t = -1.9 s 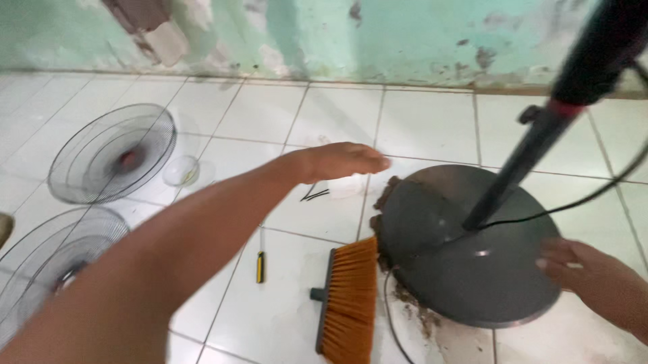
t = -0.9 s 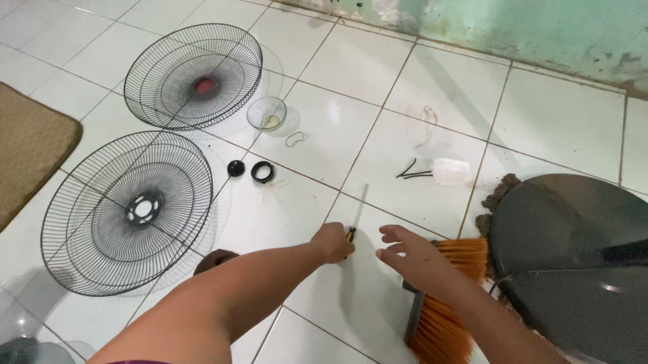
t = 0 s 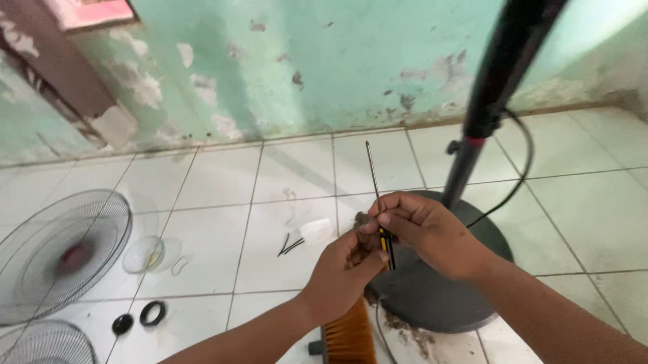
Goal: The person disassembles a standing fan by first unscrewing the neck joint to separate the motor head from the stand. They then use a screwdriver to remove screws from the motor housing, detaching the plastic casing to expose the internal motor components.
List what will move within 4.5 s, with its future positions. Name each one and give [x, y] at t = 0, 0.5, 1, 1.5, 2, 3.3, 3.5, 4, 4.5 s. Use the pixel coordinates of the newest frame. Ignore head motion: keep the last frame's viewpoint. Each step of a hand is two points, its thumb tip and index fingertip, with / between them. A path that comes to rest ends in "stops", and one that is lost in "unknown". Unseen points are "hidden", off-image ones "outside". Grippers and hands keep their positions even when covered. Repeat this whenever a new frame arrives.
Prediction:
yellow and black screwdriver: [381, 214] [564, 204] [621, 190] [620, 180] [608, 179] [602, 179] [599, 158] [611, 169] [624, 179]
black fan motor head with neck column: [514, 56] [514, 56] outside outside outside outside [567, 26] [566, 93] outside
left hand: [384, 255]/[385, 245] [460, 152]/[439, 142] [499, 128]/[464, 87] [469, 124]/[463, 104] [470, 125]/[463, 110] [469, 126]/[460, 113] [482, 134]/[471, 127] [501, 124]/[480, 119] [506, 134]/[481, 126]
right hand: [384, 216]/[372, 221] [535, 194]/[514, 197] [590, 203]/[567, 172] [588, 188]/[570, 171] [583, 184]/[564, 173] [584, 184]/[566, 175] [504, 166]/[483, 162] [507, 155]/[491, 151] [599, 183]/[576, 169]

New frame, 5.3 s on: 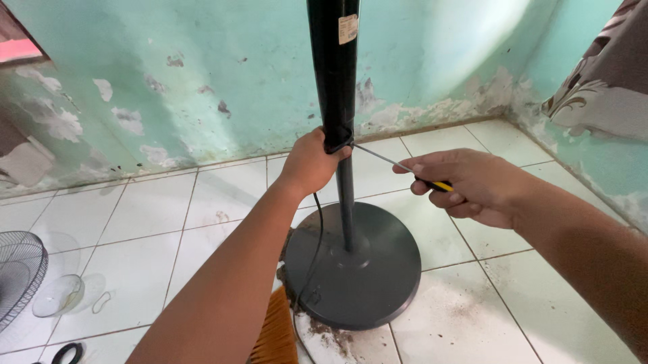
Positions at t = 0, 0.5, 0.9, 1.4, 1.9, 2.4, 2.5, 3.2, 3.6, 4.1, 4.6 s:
yellow and black screwdriver: [413, 174] [412, 173] [417, 164] [417, 165] [417, 170] [419, 170] [417, 168] [422, 165] [421, 171] [420, 169] [424, 167]
black fan motor head with neck column: [334, 53] [334, 52] [336, 56] [336, 48] [337, 52] [337, 53] [337, 51] [336, 48] [331, 44] [330, 38] [335, 38]
left hand: [348, 148]/[336, 140] [348, 149]/[335, 144] [349, 148]/[337, 144] [350, 148]/[339, 143] [350, 148]/[339, 144] [351, 148]/[337, 144] [350, 149]/[338, 143] [351, 146]/[338, 141] [346, 152]/[330, 124] [325, 165]/[337, 151] [344, 148]/[358, 134]
right hand: [416, 165]/[401, 173] [419, 170]/[418, 181] [423, 167]/[429, 170] [423, 165]/[435, 172] [422, 164]/[435, 179] [425, 165]/[440, 186] [423, 169]/[438, 179] [430, 166]/[435, 162] [429, 174]/[434, 172] [430, 171]/[441, 176] [431, 177]/[445, 172]

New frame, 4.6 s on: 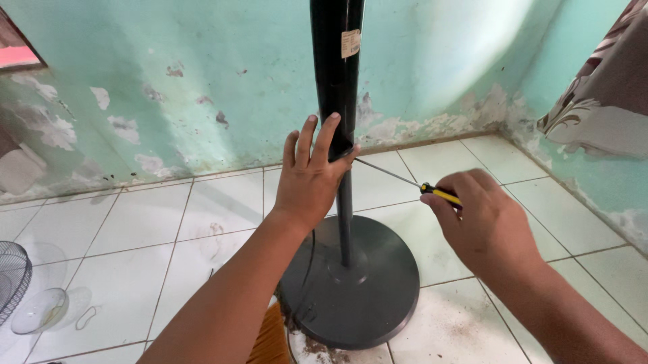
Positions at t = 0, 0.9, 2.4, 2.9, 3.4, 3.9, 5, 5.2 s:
black fan motor head with neck column: [336, 59] [336, 58] [338, 74] [338, 74] [341, 63] [352, 4] outside outside
left hand: [341, 165]/[355, 152] [346, 166]/[356, 155] [359, 178]/[348, 168] [363, 177]/[356, 170] [358, 176]/[354, 171] [361, 156]/[361, 157] [370, 169]/[362, 180] [370, 170]/[362, 179]
right hand: [429, 198]/[442, 193] [421, 197]/[436, 188] [412, 361]/[424, 346] [342, 128]/[405, 68] [312, 118]/[335, 109] [319, 103]/[340, 96] [316, 29]/[343, 8] outside

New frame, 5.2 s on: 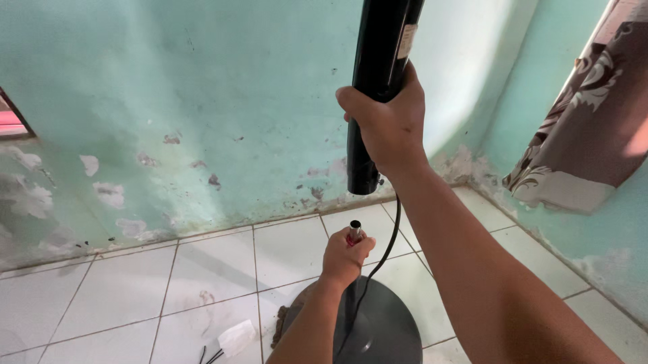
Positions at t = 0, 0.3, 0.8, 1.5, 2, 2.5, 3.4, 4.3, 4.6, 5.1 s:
black fan motor head with neck column: [385, 45] [400, 52] [388, 150] [312, 341] outside outside outside outside outside outside
left hand: [373, 239]/[365, 248] [377, 245]/[360, 246] [226, 151]/[274, 149] [171, 285]/[215, 276] outside outside outside outside outside outside
right hand: [342, 95]/[366, 77] [353, 127]/[373, 110] [411, 250]/[369, 222] outside outside outside outside outside outside outside

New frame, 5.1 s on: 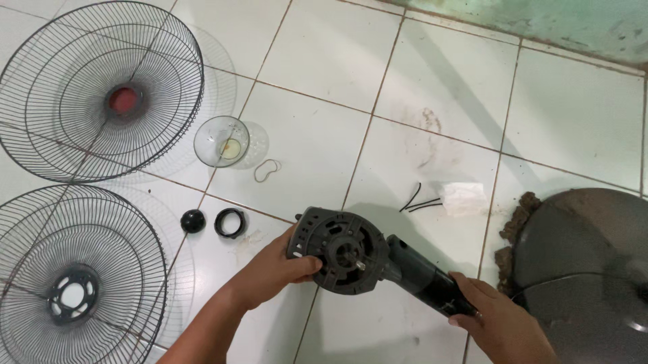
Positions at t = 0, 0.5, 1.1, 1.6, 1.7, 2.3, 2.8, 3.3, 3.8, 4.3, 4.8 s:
black fan motor head with neck column: [407, 265] [413, 264] [410, 278] [407, 281] [406, 279] [411, 270] [412, 267] [413, 263] [412, 265] [415, 264] [417, 261]
left hand: [317, 260]/[321, 226] [322, 255]/[323, 231] [316, 287]/[319, 239] [308, 302]/[310, 244] [308, 303]/[311, 243] [316, 281]/[312, 229] [325, 257]/[320, 219] [329, 277]/[314, 218] [323, 250]/[318, 226] [327, 246]/[322, 226] [325, 250]/[316, 224]
right hand: [451, 315]/[457, 276] [463, 320]/[469, 275] [455, 327]/[461, 283] [458, 328]/[462, 279] [457, 328]/[463, 279] [460, 317]/[471, 277] [459, 318]/[471, 278] [459, 313]/[473, 273] [456, 313]/[470, 276] [460, 312]/[473, 272] [462, 311]/[476, 269]

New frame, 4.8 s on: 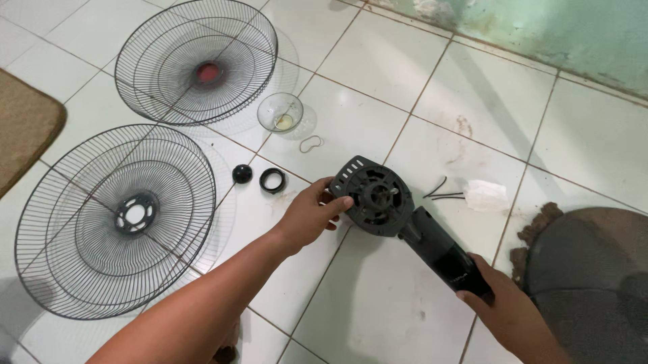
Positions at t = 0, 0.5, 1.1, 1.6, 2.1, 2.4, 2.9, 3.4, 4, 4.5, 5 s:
yellow and black screwdriver: hidden outside hidden hidden [465, 198] [441, 185] [432, 186] [395, 168] [377, 170] [378, 168] [406, 161]
black fan motor head with neck column: [426, 235] [410, 240] [421, 243] [421, 243] [412, 229] [415, 224] [418, 217] [409, 218] [402, 230] [406, 230] [413, 233]
left hand: [350, 200]/[344, 185] [329, 195]/[325, 186] [343, 216]/[330, 168] [375, 225]/[356, 169] [388, 210]/[360, 161] [387, 211]/[358, 160] [391, 209]/[354, 150] [386, 206]/[362, 163] [382, 212]/[366, 183] [383, 210]/[367, 182] [374, 210]/[376, 176]
right hand: [461, 292]/[479, 262] outside unknown

